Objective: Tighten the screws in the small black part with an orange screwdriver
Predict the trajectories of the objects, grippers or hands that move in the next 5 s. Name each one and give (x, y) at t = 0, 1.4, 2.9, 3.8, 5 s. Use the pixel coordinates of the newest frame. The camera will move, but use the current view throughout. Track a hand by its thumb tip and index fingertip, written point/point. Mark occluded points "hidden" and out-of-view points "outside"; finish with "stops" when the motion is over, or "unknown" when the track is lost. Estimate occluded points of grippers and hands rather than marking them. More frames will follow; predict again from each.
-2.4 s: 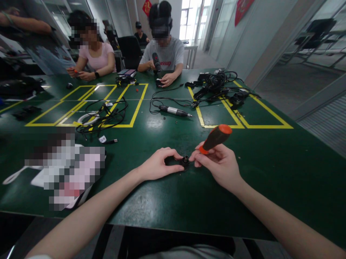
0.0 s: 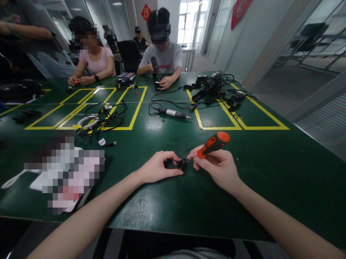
orange and black screwdriver: (207, 149) (198, 148) (202, 143) (203, 146) (201, 150)
right hand: (191, 159)/(191, 159) (191, 157)/(190, 158) (195, 152)/(192, 155) (193, 153)/(193, 157) (191, 158)/(191, 160)

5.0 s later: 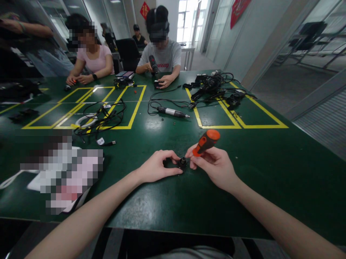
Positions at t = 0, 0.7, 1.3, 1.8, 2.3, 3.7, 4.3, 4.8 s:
left hand: (183, 173)/(179, 166) (183, 173)/(180, 166) (183, 173)/(180, 166) (183, 173)/(179, 166) (183, 171)/(180, 166) (183, 171)/(179, 166) (183, 171)/(180, 165) (182, 169)/(185, 159)
right hand: (190, 157)/(190, 159) (196, 151)/(189, 156) (194, 153)/(190, 153) (195, 152)/(189, 153) (198, 150)/(190, 153) (191, 156)/(191, 158) stops

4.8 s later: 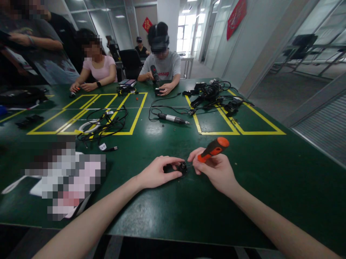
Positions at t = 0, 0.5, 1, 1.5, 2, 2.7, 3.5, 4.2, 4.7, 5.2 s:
orange and black screwdriver: (205, 155) (196, 153) (196, 152) (204, 157) (194, 154) (198, 152) (203, 157) (202, 153) (200, 152) (197, 149)
left hand: (182, 175)/(185, 165) (182, 174)/(183, 167) (181, 176)/(183, 166) (181, 177)/(183, 165) (178, 175)/(181, 167) stops
right hand: (189, 162)/(194, 166) (193, 160)/(190, 161) (192, 160)/(190, 166) (186, 163)/(192, 164) (190, 160)/(188, 166) (192, 158)/(189, 157) (190, 164)/(191, 161) (193, 161)/(192, 159) (194, 160)/(191, 158) (195, 157)/(189, 158)

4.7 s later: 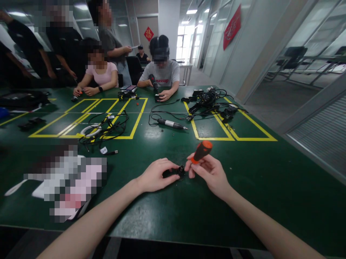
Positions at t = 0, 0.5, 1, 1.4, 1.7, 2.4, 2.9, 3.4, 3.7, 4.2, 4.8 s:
orange and black screwdriver: (197, 157) (194, 154) (195, 152) (195, 157) (192, 157) (194, 152) (192, 156) (193, 160) (194, 158) (193, 155) (191, 161)
right hand: (191, 164)/(188, 163) (192, 161)/(186, 162) (192, 160)/(188, 164) (189, 163)/(188, 166) (189, 163)/(188, 171) (191, 160)/(189, 163) (189, 162)/(186, 169) (188, 165)/(187, 169) (189, 165)/(188, 168) (189, 162)/(186, 167) (184, 170)/(185, 169)

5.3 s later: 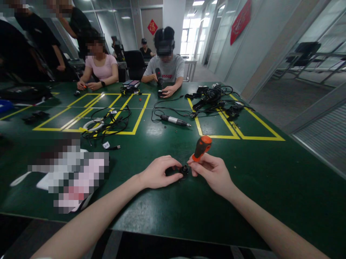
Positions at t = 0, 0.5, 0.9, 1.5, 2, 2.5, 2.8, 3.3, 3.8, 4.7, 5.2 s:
orange and black screwdriver: (198, 154) (199, 158) (198, 151) (198, 154) (200, 155) (200, 150) (205, 154) (200, 153) (203, 154) (207, 150) (205, 150)
left hand: (182, 176)/(181, 171) (181, 177)/(181, 171) (182, 179)/(181, 171) (183, 179)/(181, 172) (183, 179)/(181, 172) (183, 179)/(181, 172) (183, 179)/(181, 172) (182, 179)/(181, 172) (183, 178)/(181, 172) (186, 181)/(179, 174) (193, 191)/(181, 161)
right hand: (189, 165)/(189, 165) (187, 168)/(191, 164) (192, 163)/(189, 161) (192, 163)/(190, 164) (194, 161)/(190, 167) (196, 156)/(191, 162) (195, 161)/(193, 161) (194, 162)/(193, 162) (194, 161)/(191, 166) (194, 159)/(195, 162) (193, 160)/(196, 160)

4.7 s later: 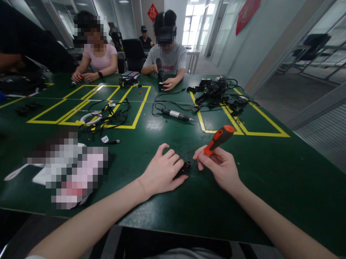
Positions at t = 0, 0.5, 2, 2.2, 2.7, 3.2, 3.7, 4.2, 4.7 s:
orange and black screwdriver: (211, 146) (209, 146) (211, 152) (208, 152) (209, 151) (208, 148) (202, 143) (190, 158) (192, 157)
small black part: (185, 168) (186, 167) (185, 168) (185, 167) (185, 167) (184, 167) (182, 161) (180, 170) (181, 170)
left hand: (187, 176)/(180, 169) (194, 187)/(182, 156) (187, 176)/(183, 167) (187, 176)/(183, 168) (187, 177)/(183, 168) (188, 178)/(183, 168) (184, 163)/(180, 169) (183, 168)/(179, 173) (183, 171)/(178, 176)
right hand: (198, 155)/(198, 158) (197, 156)/(198, 155) (196, 160)/(197, 162) (194, 160)/(197, 159) (195, 159)/(196, 162) (197, 158)/(193, 160) (195, 151)/(193, 156) (183, 167)/(186, 170) (185, 165)/(189, 170)

